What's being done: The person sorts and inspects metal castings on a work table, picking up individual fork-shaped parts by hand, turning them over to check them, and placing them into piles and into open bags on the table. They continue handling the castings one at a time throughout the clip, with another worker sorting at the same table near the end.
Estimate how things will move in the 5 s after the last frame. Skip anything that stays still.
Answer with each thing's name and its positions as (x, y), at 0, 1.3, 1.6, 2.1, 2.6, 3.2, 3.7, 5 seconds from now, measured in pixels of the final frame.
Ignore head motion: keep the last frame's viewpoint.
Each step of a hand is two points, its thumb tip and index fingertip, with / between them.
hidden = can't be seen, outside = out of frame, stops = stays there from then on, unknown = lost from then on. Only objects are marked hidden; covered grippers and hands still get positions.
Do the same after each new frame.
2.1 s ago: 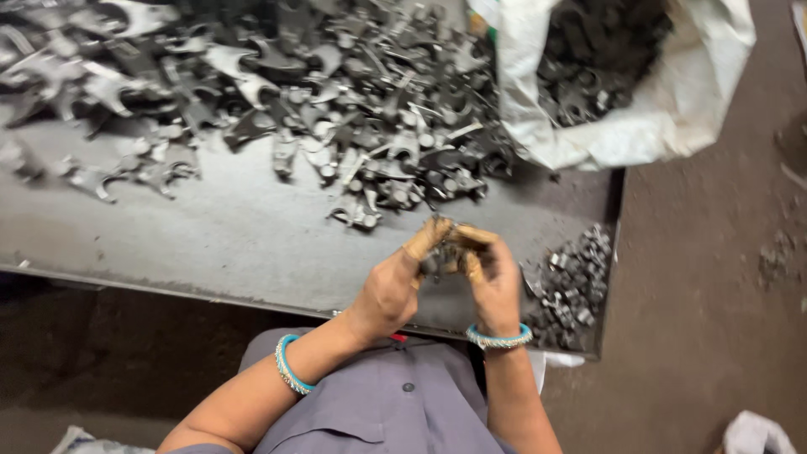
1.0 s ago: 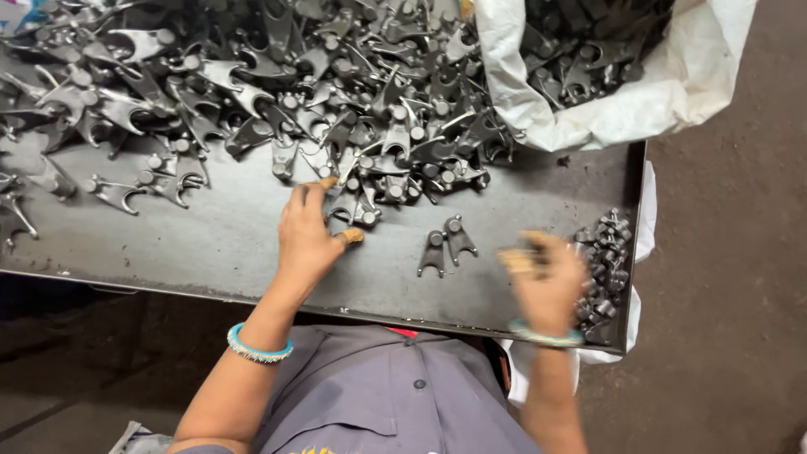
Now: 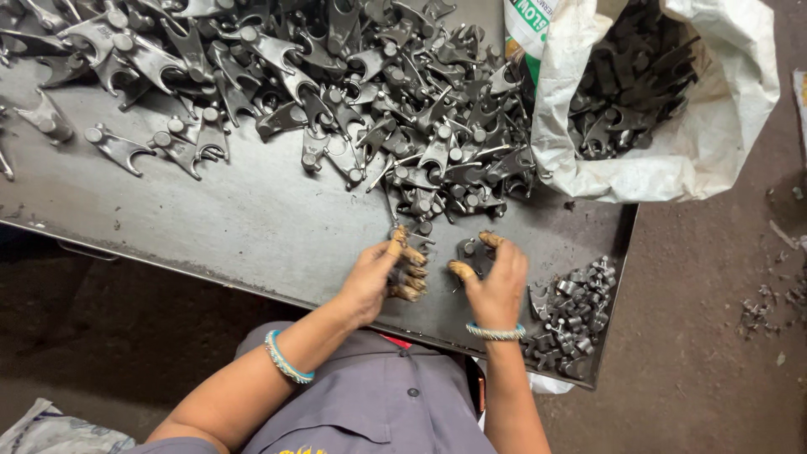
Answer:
metal fork casting: (482, 261) (472, 270) (468, 268) (438, 271) (399, 235) (395, 233) (371, 217) (367, 237)
metal fork casting: (468, 250) (468, 250) (468, 250) (468, 250) (457, 241) (466, 259) (385, 220) (373, 245)
metal fork casting: (401, 267) (371, 248) (390, 265) (396, 279) (376, 264) (381, 260) (384, 226) (362, 249)
left hand: (397, 238)/(416, 255) (359, 209)/(391, 224) (384, 226)/(416, 244) (397, 232)/(432, 251) (365, 214)/(402, 222) (373, 211)/(412, 213) (365, 158)/(415, 170) (353, 194)/(394, 206)
right hand: (454, 265)/(483, 245) (491, 271)/(489, 251) (484, 279)/(497, 249) (463, 285)/(477, 252) (444, 247)/(466, 230) (476, 263)/(478, 238) (434, 192)/(477, 171) (463, 266)/(495, 255)

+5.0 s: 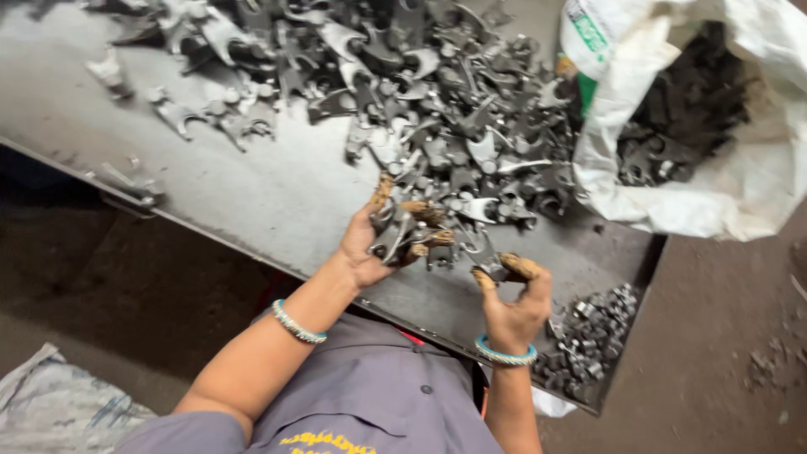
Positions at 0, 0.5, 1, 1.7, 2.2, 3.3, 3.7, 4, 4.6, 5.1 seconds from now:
metal fork casting: (393, 230) (387, 231) (476, 228) hidden hidden hidden hidden hidden hidden hidden
metal fork casting: (396, 240) (391, 244) (471, 240) hidden hidden hidden hidden hidden hidden hidden
metal fork casting: (383, 242) (378, 245) (461, 242) hidden hidden hidden hidden hidden hidden hidden
metal fork casting: (489, 261) (500, 263) (551, 238) (641, 150) stops
metal fork casting: hidden hidden hidden (496, 232) (507, 274) (391, 281) (391, 296) (390, 307) (396, 287) (423, 249)
metal fork casting: hidden hidden hidden hidden hidden hidden (491, 261) (507, 284) (516, 279) (515, 286)
left hand: (382, 187)/(421, 204) (377, 194)/(419, 210) (468, 175)/(506, 211) (430, 219)/(431, 187) (417, 228)/(416, 207) (404, 226)/(419, 238) (406, 299)/(406, 262) (391, 326)/(392, 299) (412, 294)/(419, 283) (419, 245)/(441, 235)
right hand: (480, 273)/(514, 267) (526, 283)/(511, 271) (583, 252)/(572, 247) (475, 238)/(492, 228) (492, 286)/(531, 280) (476, 230)/(465, 198) (484, 267)/(492, 249) (498, 299)/(510, 264) (526, 290)/(551, 264) (537, 300)/(551, 267)

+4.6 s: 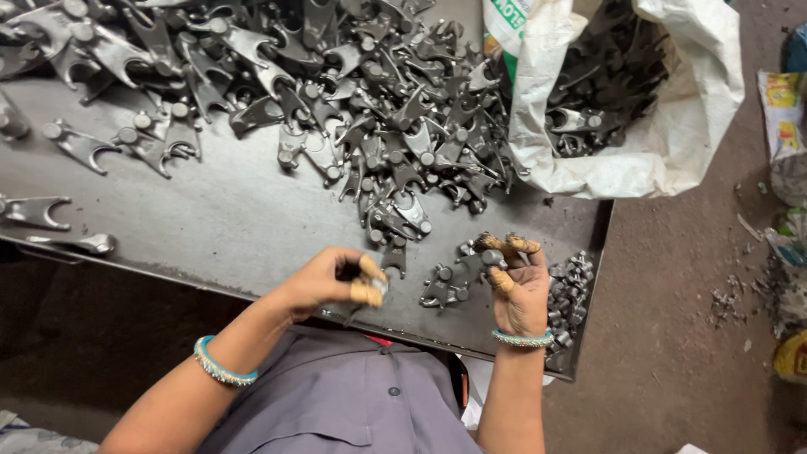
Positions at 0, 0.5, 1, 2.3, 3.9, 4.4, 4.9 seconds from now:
metal fork casting: (362, 293) (383, 250) (372, 251) (384, 260) (341, 242) (347, 221) hidden
metal fork casting: (480, 264) (482, 270) (494, 285) hidden hidden hidden hidden
metal fork casting: (467, 250) (467, 250) (467, 250) (446, 260) (347, 234) (355, 220) hidden
metal fork casting: (441, 291) (441, 291) (441, 291) (441, 291) (448, 291) (435, 235) hidden
left hand: (378, 297)/(385, 284) (377, 246)/(400, 232) (382, 246)/(391, 243) (415, 286)/(410, 255) (350, 207)/(370, 221) (370, 224)/(368, 215) unknown
right hand: (491, 273)/(511, 244) (505, 281)/(513, 246) (517, 293)/(524, 260) (461, 269)/(484, 249) (433, 290)/(462, 267) (438, 244)/(444, 224) unknown

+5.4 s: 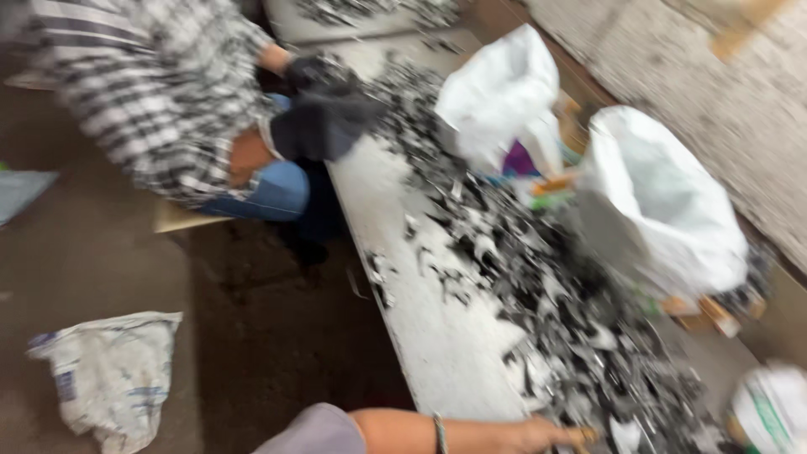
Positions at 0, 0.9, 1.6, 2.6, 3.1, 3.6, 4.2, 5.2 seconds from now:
metal fork casting: hidden hidden hidden outside (483, 430) (483, 419) outside (491, 444)
left hand: (604, 428)/outside (542, 433)/outside outside (543, 447)/(558, 446) (510, 392)/(520, 446) (500, 385)/(524, 430) (529, 440)/outside (521, 429)/(532, 439)
right hand: (611, 453)/(640, 434) outside outside outside outside outside outside outside

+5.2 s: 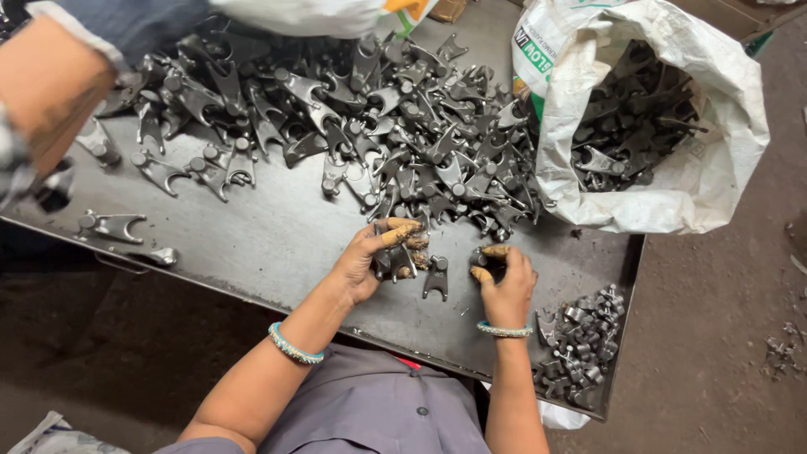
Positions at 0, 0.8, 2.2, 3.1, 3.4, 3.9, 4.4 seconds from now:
metal fork casting: (388, 260) (424, 269) hidden hidden hidden hidden hidden
metal fork casting: (403, 256) (432, 262) hidden hidden hidden hidden hidden
metal fork casting: (485, 261) (439, 251) hidden hidden hidden hidden hidden
metal fork casting: (436, 277) (436, 277) (436, 277) (464, 284) (457, 281) (462, 273) (599, 386)
left hand: (399, 230)/(412, 226) (424, 209)/(451, 225) (358, 229)/(365, 163) (416, 288)/(419, 250) (440, 281)/(442, 265) (432, 265)/(437, 266) (426, 249)/(418, 223)
right hand: (474, 270)/(491, 253) (485, 209)/(513, 185) (605, 415)/(620, 420) (483, 293)/(491, 262) (479, 291)/(486, 262) (477, 282)/(471, 267) (609, 407)/(622, 423)

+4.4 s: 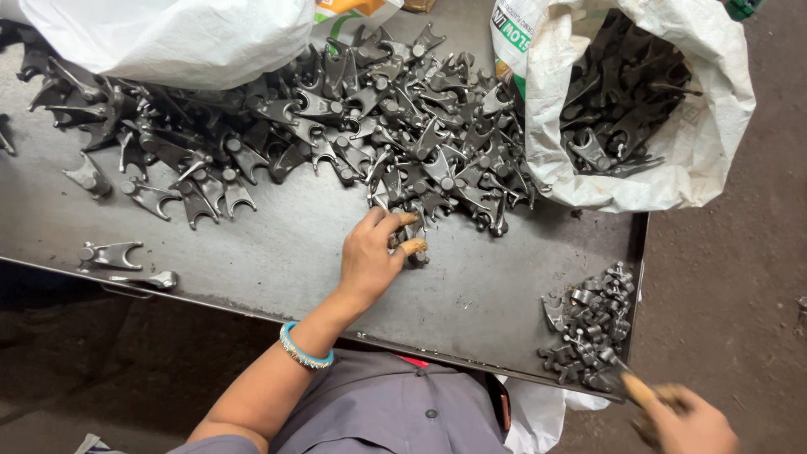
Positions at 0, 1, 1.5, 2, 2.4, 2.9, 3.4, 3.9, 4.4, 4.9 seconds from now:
metal fork casting: (414, 246) (426, 258) (404, 259) (359, 255) (412, 268) (382, 253) (377, 268) (372, 283) (401, 298) (382, 284)
metal fork casting: hidden (414, 234) (420, 244) (425, 254) (497, 271) (537, 299) hidden hidden hidden hidden
shiny metal fork casting: (381, 244) (381, 244) (381, 244) (381, 244) (381, 244) (381, 244) (381, 244) (411, 262) (444, 261) (439, 252)
left hand: (425, 246)/(414, 220) (398, 250)/(409, 248) (374, 232)/(404, 236) (386, 266)/(363, 242) (439, 273)/(421, 259) (415, 252)/(403, 239) (407, 225)/(405, 220) (386, 236)/(394, 232) (418, 255)/(426, 255) (412, 251)/(411, 230)
right hand: (630, 386)/(646, 401) (441, 275)/(446, 247) (433, 272)/(441, 245) (431, 282)/(443, 270) (520, 285)/(509, 273) (555, 318)/(558, 309) (613, 444)/(630, 449) (458, 299)/(476, 271) (464, 279)/(470, 266) (452, 265)/(463, 242)

